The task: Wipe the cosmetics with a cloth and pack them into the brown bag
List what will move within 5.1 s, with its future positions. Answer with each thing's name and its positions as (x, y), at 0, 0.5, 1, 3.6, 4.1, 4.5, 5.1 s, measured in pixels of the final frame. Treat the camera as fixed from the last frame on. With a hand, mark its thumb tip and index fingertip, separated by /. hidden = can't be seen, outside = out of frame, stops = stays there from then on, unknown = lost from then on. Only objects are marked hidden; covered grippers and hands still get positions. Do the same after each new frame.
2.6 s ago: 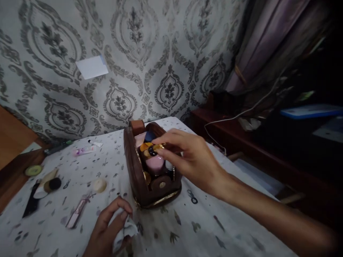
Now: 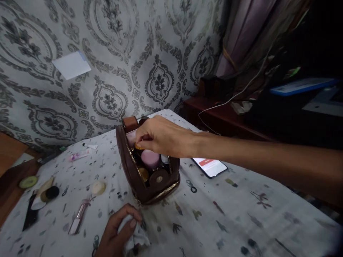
white wiping cloth: (136, 236) (135, 234) (111, 226) hidden (74, 233) (85, 206) (86, 205)
left hand: (136, 216)/(137, 223) (133, 215)/(138, 221) (114, 212)/(119, 212) unknown
right hand: (145, 143)/(146, 151) (140, 206)/(159, 221) (113, 249)/outside (92, 242)/(102, 224) (108, 238)/(100, 217) (93, 252)/(98, 225) (88, 245)/(101, 231)

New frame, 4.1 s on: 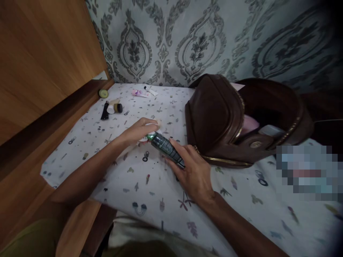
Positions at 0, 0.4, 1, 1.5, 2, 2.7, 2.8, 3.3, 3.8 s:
white wiping cloth: (146, 137) (158, 125) (165, 124) (165, 133) (163, 130) (163, 136) (160, 138) stops
dark green bottle: (166, 148) (166, 145) (174, 145) (182, 137) (181, 138) (171, 154) (167, 151) (167, 147) (171, 140)
left hand: (160, 126)/(155, 133) (151, 107)/(159, 120) (164, 120)/(166, 126) (171, 129)/(178, 126) (175, 129)/(168, 129) (165, 127)/(168, 130) (163, 125)/(166, 129) (166, 123)/(167, 132) (165, 123)/(164, 115)
right hand: (169, 157)/(169, 140) (165, 156)/(165, 144) (173, 148)/(168, 149) (179, 147)/(177, 136) (180, 151)/(182, 134) (181, 150)/(161, 155) (182, 147)/(160, 157) (163, 161)/(164, 150) (176, 150)/(167, 146)

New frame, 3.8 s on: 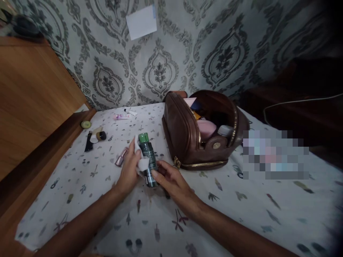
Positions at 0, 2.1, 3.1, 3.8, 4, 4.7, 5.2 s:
white wiping cloth: (141, 161) (158, 163) (156, 161) (153, 158) (174, 189) (148, 156) (152, 162)
dark green bottle: (148, 160) (163, 160) (162, 161) (162, 164) (162, 160) (164, 167) (164, 166)
left hand: (139, 145)/(140, 137) (155, 173)/(166, 158) (154, 169)/(164, 155) (152, 168)/(161, 155) (167, 195)/(178, 185) (148, 163)/(156, 150) (152, 167)/(159, 155)
right hand: (151, 170)/(147, 166) (165, 150)/(157, 164) (165, 153)/(161, 154) (164, 154)/(159, 157) (164, 152)/(157, 157) stops

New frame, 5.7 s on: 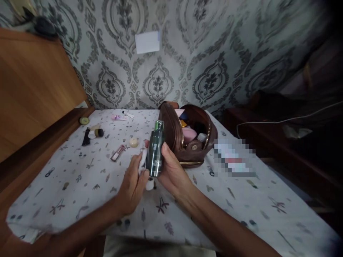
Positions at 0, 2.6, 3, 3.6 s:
white wiping cloth: (145, 168) hidden hidden (170, 172)
dark green bottle: (156, 149) (181, 121) stops
right hand: (162, 142)/(153, 141) (186, 122)/(183, 120) (207, 105)/(207, 114) (191, 165)/(196, 180)

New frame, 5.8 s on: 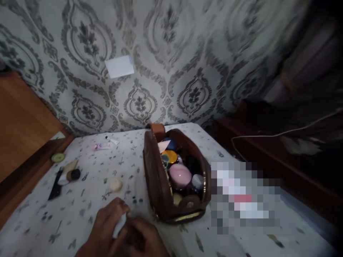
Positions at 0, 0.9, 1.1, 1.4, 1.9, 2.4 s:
white wiping cloth: (120, 225) (99, 224) (101, 220) (92, 207) hidden hidden
pink lip gloss tube: hidden (103, 239) (104, 237) (90, 230) (93, 218) (84, 219)
left hand: (117, 228)/(123, 213) (103, 204)/(112, 210) (105, 205)/(112, 206) (99, 194)/(99, 195) (92, 190)/(93, 188) (56, 177)/(53, 176)

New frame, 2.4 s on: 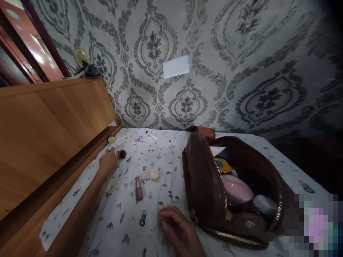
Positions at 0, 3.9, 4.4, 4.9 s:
white wiping cloth: hidden (150, 214) (151, 192) (152, 175)
cream tube with white cap: (118, 148) (165, 220) (155, 207) (154, 197)
left hand: (117, 151)/(115, 151) (161, 205)/(157, 196) unknown
right hand: (163, 220)/(157, 220) outside/(194, 241) outside/(173, 222) (181, 212)/(161, 194)

